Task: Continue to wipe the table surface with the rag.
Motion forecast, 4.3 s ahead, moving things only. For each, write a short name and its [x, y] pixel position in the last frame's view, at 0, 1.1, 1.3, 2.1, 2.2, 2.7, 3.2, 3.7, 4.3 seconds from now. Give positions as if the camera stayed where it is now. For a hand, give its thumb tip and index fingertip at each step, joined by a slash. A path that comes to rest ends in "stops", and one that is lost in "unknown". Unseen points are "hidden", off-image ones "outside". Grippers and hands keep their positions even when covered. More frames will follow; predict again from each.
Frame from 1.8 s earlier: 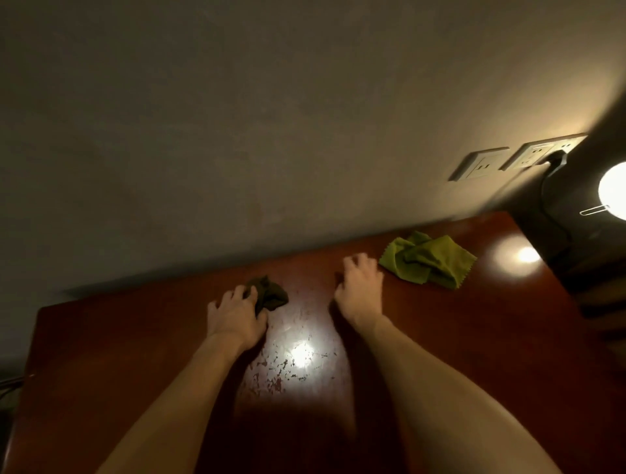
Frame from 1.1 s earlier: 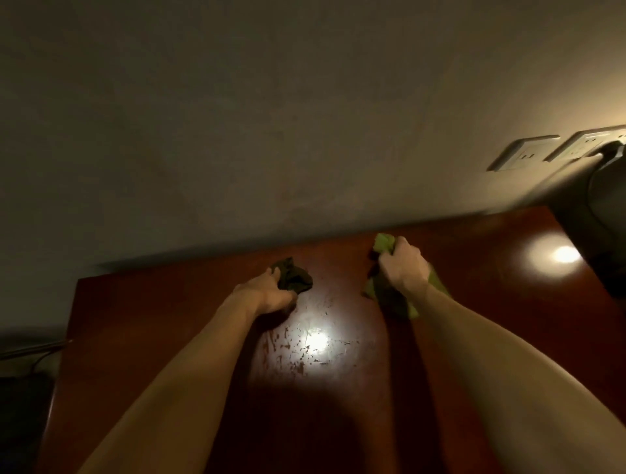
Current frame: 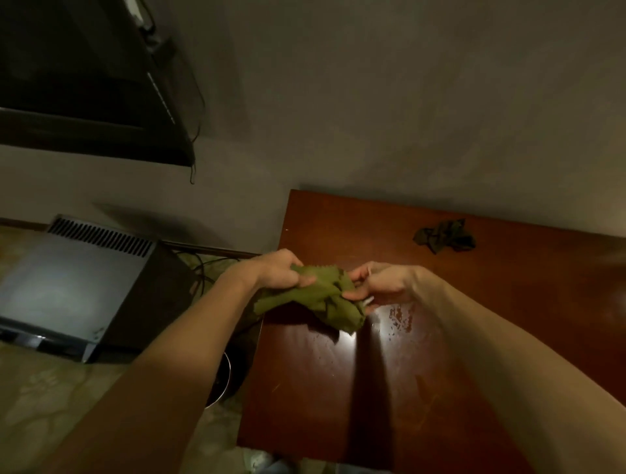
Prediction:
green cloth with zigzag edges: [318, 295] [334, 258] [330, 234] [333, 240] [338, 248] [335, 256] [352, 252] [359, 250] [302, 339]
left hand: [319, 280]/[308, 288] [324, 259]/[321, 235] [320, 233]/[316, 214] [302, 248]/[291, 231] [304, 248]/[292, 230] [315, 249]/[299, 230] [315, 250]/[305, 234] [316, 251]/[307, 234] [324, 261]/[314, 236]
right hand: [345, 299]/[336, 299] [331, 262]/[337, 241] [329, 235]/[333, 218] [319, 254]/[313, 234] [325, 262]/[321, 241] [323, 266]/[322, 243] [338, 254]/[346, 236] [347, 248]/[355, 230] [277, 334]/[282, 307]

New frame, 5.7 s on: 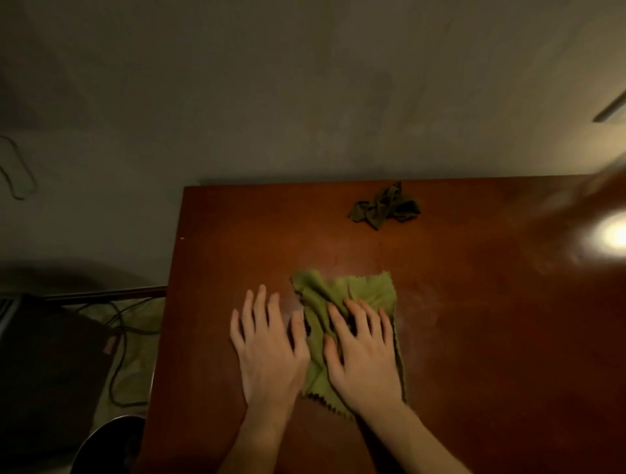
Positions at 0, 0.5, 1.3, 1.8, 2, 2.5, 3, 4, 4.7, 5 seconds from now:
green cloth with zigzag edges: [349, 337] [335, 317] [383, 234] [386, 239] [385, 220] [393, 237] [430, 347] [518, 400] [452, 318] [417, 292]
dark crumpled rag: [384, 207] [384, 207] [278, 215] [277, 222] stops
left hand: [293, 314]/[273, 297] [315, 236]/[305, 211] [278, 223]/[270, 217] [343, 265]/[336, 237] [345, 260]/[330, 236] [350, 259]/[332, 237] [357, 263]/[338, 237] [417, 331]/[398, 297] [414, 334]/[395, 301] [416, 347]/[395, 307]
right hand: [329, 339]/[331, 311] [316, 311]/[304, 284] [367, 232]/[367, 210] [363, 236]/[369, 215] [365, 214]/[373, 195] [375, 235]/[380, 215] [410, 344]/[411, 310] [498, 393]/[501, 355] [432, 328]/[421, 294] [409, 307]/[389, 279]

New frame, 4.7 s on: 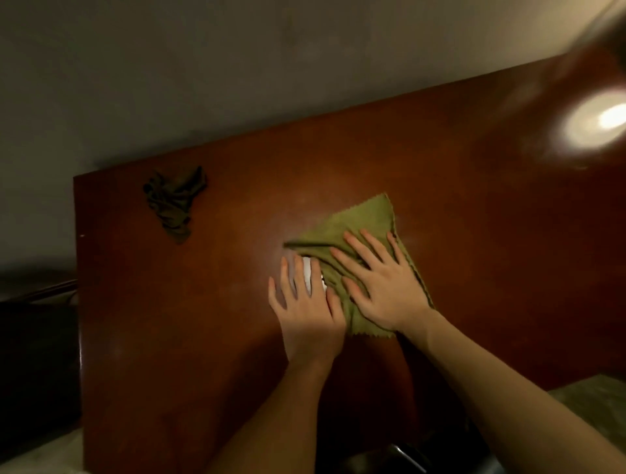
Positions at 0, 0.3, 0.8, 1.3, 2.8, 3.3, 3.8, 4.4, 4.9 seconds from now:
green cloth with zigzag edges: [364, 266] [329, 246] [311, 204] [339, 149] [374, 213] [372, 214] [380, 236] [421, 322] [445, 343]
left hand: [326, 288]/[307, 258] [331, 299]/[310, 264] [329, 289]/[317, 271] [328, 287]/[308, 257] [331, 228]/[306, 200] [332, 228]/[306, 199] [343, 226]/[312, 195] [343, 230]/[312, 196] [344, 233]/[313, 199]
right hand: [344, 279]/[333, 247] [321, 263]/[300, 237] [302, 223]/[286, 197] [326, 153]/[327, 131] [352, 212]/[358, 183] [356, 212]/[362, 185] [367, 234]/[376, 205] [413, 317]/[412, 284] [432, 335]/[444, 301]

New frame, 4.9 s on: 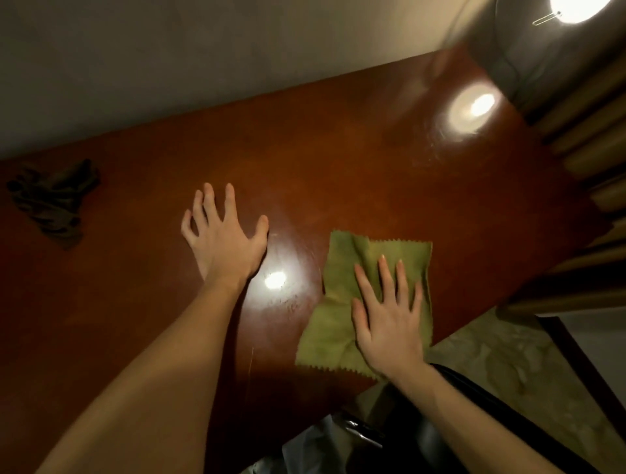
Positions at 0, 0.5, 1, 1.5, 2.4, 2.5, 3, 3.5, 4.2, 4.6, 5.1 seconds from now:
green cloth with zigzag edges: [370, 305] [332, 291] [293, 203] [273, 137] [316, 151] [321, 127] [344, 121] [344, 125] [356, 105] [387, 154] [402, 97]
left hand: [261, 214]/[225, 184] [261, 214]/[227, 185] [255, 200]/[232, 183] [253, 199]/[230, 174] [263, 177]/[238, 163] [288, 159]/[268, 139] [311, 138]/[293, 123] [310, 139]/[292, 124] [310, 138]/[292, 120] [319, 135]/[300, 118] [356, 112]/[340, 94]
right hand: [357, 300]/[364, 266] [325, 284]/[323, 251] [274, 201]/[267, 175] [254, 134]/[255, 114] [306, 146]/[307, 124] [311, 122]/[313, 103] [332, 118]/[329, 97] [330, 123]/[326, 103] [347, 99]/[352, 81] [381, 151]/[384, 130] [401, 89]/[405, 76]

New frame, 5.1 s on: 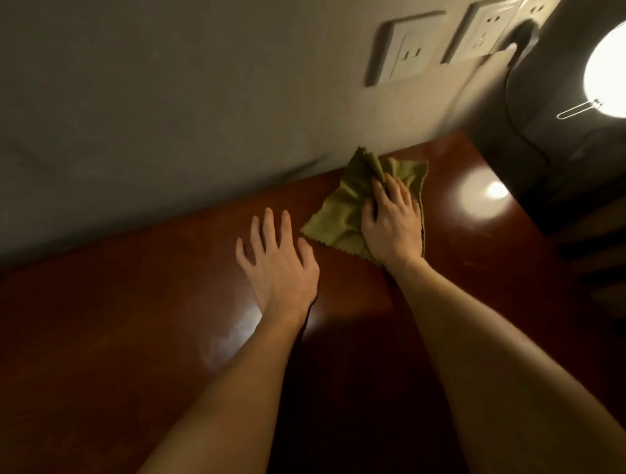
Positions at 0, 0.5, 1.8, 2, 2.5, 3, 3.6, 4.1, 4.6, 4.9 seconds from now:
green cloth with zigzag edges: [372, 208] [391, 203] [439, 247] [436, 243] [447, 190] [455, 284] [413, 245] [407, 241] [432, 254] [463, 301]
left hand: [300, 239]/[283, 213] [322, 235]/[311, 219] [335, 229]/[313, 208] [334, 233]/[312, 210] [335, 230]/[314, 208] [342, 233]/[317, 209] [341, 231]/[316, 209] [347, 234]/[318, 208] [345, 233]/[315, 209] [366, 248]/[358, 214]
right hand: [367, 202]/[377, 179] [381, 193]/[394, 172] [424, 236]/[440, 214] [421, 235]/[439, 212] [434, 182]/[446, 165] [440, 273]/[458, 247] [396, 239]/[407, 214] [380, 231]/[395, 206] [413, 247]/[428, 221] [444, 288]/[465, 262]

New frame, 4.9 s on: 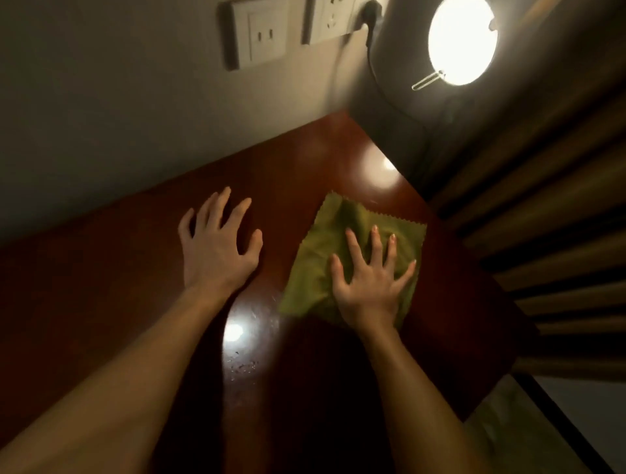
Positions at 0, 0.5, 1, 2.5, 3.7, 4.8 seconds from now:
green cloth with zigzag edges: [354, 264] [382, 233] [391, 227] [339, 432] [357, 371] outside
left hand: [257, 231]/[245, 199] [319, 216]/[303, 191] [320, 219]/[302, 193] [226, 308]/[214, 271] [214, 327]/[201, 290] outside
right hand: [335, 256]/[353, 229] [364, 230]/[371, 207] [381, 221]/[388, 200] [318, 434]/[326, 384] [334, 368]/[356, 329] outside

